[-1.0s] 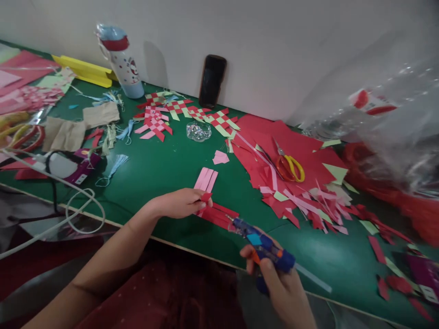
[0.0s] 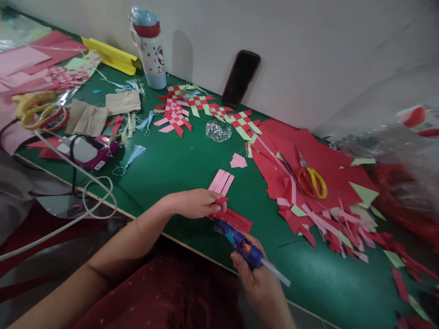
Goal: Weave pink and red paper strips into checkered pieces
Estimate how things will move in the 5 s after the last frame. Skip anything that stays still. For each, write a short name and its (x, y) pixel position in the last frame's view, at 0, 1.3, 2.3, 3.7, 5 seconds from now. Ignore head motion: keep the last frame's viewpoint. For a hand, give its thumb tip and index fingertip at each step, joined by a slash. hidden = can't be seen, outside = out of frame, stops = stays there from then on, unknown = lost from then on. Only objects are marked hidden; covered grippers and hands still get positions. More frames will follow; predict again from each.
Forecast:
blue hot glue gun: (240, 243) (243, 246) (241, 246) (241, 248) (249, 251)
right hand: (235, 249)/(235, 235) (236, 250)/(238, 240) (234, 251)/(236, 243) (234, 252)/(236, 244) (240, 254)/(243, 248)

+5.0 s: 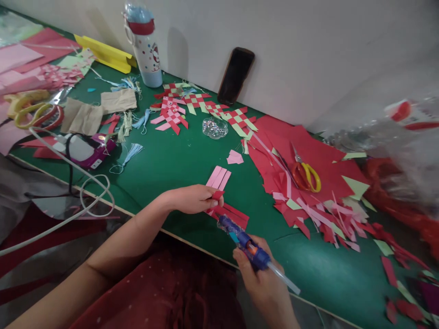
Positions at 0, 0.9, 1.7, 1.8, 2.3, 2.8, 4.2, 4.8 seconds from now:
blue hot glue gun: (247, 244) (236, 242) (242, 244) (234, 242) (236, 243) (234, 242) (267, 252) (252, 246)
left hand: (216, 203)/(220, 210) (215, 203)/(221, 210) (217, 203)/(221, 211) (217, 203)/(221, 210) (216, 202)/(221, 211) (217, 202)/(221, 210) (216, 203)/(222, 210) (209, 209)/(214, 210)
right hand: (238, 247)/(241, 241) (229, 244)/(232, 238) (233, 247)/(236, 238) (231, 247)/(234, 237) (229, 247)/(233, 239) (227, 246)/(232, 238) (264, 256)/(253, 253) (249, 250)/(241, 251)

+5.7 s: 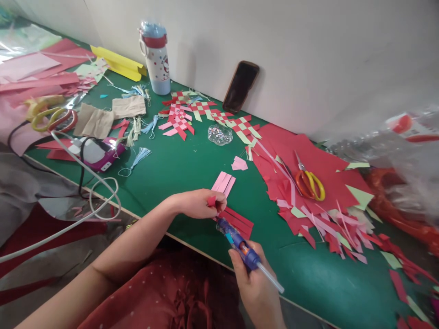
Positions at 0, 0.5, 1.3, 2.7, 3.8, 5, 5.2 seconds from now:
blue hot glue gun: (240, 245) (247, 250) (239, 248) (240, 245) (287, 278) (287, 281) (278, 284)
left hand: (211, 212)/(219, 214) (210, 212)/(219, 215) (211, 212)/(219, 214) (211, 211)/(219, 214) (225, 226)/(229, 214) (224, 224)/(227, 221) (223, 215)/(222, 219)
right hand: (234, 250)/(238, 245) (239, 253)/(242, 251) (237, 254)/(240, 251) (233, 248)/(238, 253) (297, 270)/(275, 267) (293, 281)/(271, 280) (274, 284)/(260, 279)

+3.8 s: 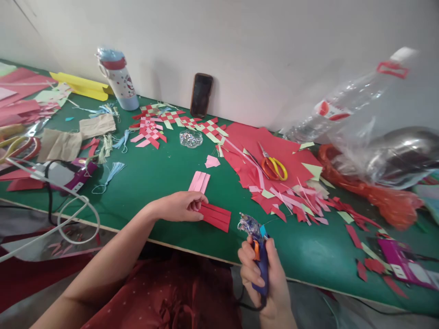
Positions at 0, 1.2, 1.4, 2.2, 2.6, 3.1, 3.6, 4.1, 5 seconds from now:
blue hot glue gun: (259, 249) (260, 251) (253, 256) (204, 234) (186, 242) (176, 246) (169, 246) (202, 239) (209, 228)
left hand: (202, 217)/(206, 207) (202, 217)/(206, 214) (200, 209)/(200, 212) (194, 207)/(197, 208) (192, 206)/(195, 207) (192, 206)/(195, 207) (190, 207)/(202, 206) (192, 207)/(198, 208) (191, 210)/(200, 210)
right hand: (265, 239)/(249, 243) (262, 249)/(247, 255) (248, 257)/(239, 258) (205, 243)/(209, 229) (203, 251)/(196, 227) (204, 252)/(189, 231) (198, 253)/(186, 232) (209, 244)/(213, 227) (216, 227)/(212, 236)

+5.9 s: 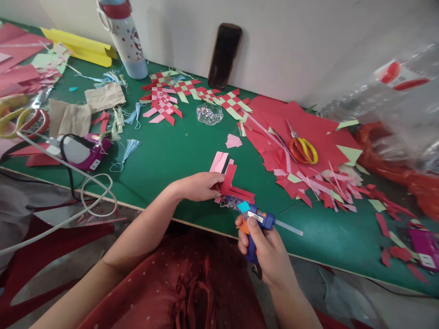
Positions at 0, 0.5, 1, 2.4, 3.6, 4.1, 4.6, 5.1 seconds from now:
blue hot glue gun: (252, 218) (295, 221) hidden (301, 201) stops
left hand: (216, 193)/(221, 195) (216, 190)/(229, 191) (215, 191)/(230, 190) (219, 181)/(228, 185) (216, 207)/(224, 195) (215, 181)/(229, 177) (209, 188)/(227, 182) (216, 226)/(225, 203)
right hand: (248, 215)/(239, 223) (282, 219)/(281, 213) unknown

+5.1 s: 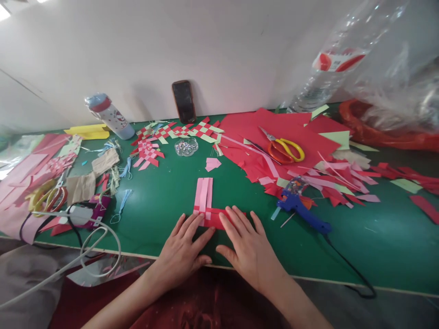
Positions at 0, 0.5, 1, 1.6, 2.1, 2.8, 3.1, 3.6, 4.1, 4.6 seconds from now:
left hand: (211, 258)/(214, 229) (232, 281)/(233, 238) (246, 280)/(242, 225) (229, 257)/(232, 222) (200, 209)/(204, 198) (203, 211)/(203, 198) stops
right hand: (221, 242)/(222, 216) (239, 230)/(231, 209) (194, 184)/(187, 177) (193, 175)/(186, 169) (210, 211)/(206, 192) (213, 210)/(211, 192) (218, 222)/(215, 205) (217, 222)/(213, 205) (218, 222)/(216, 205) (218, 230)/(214, 211)

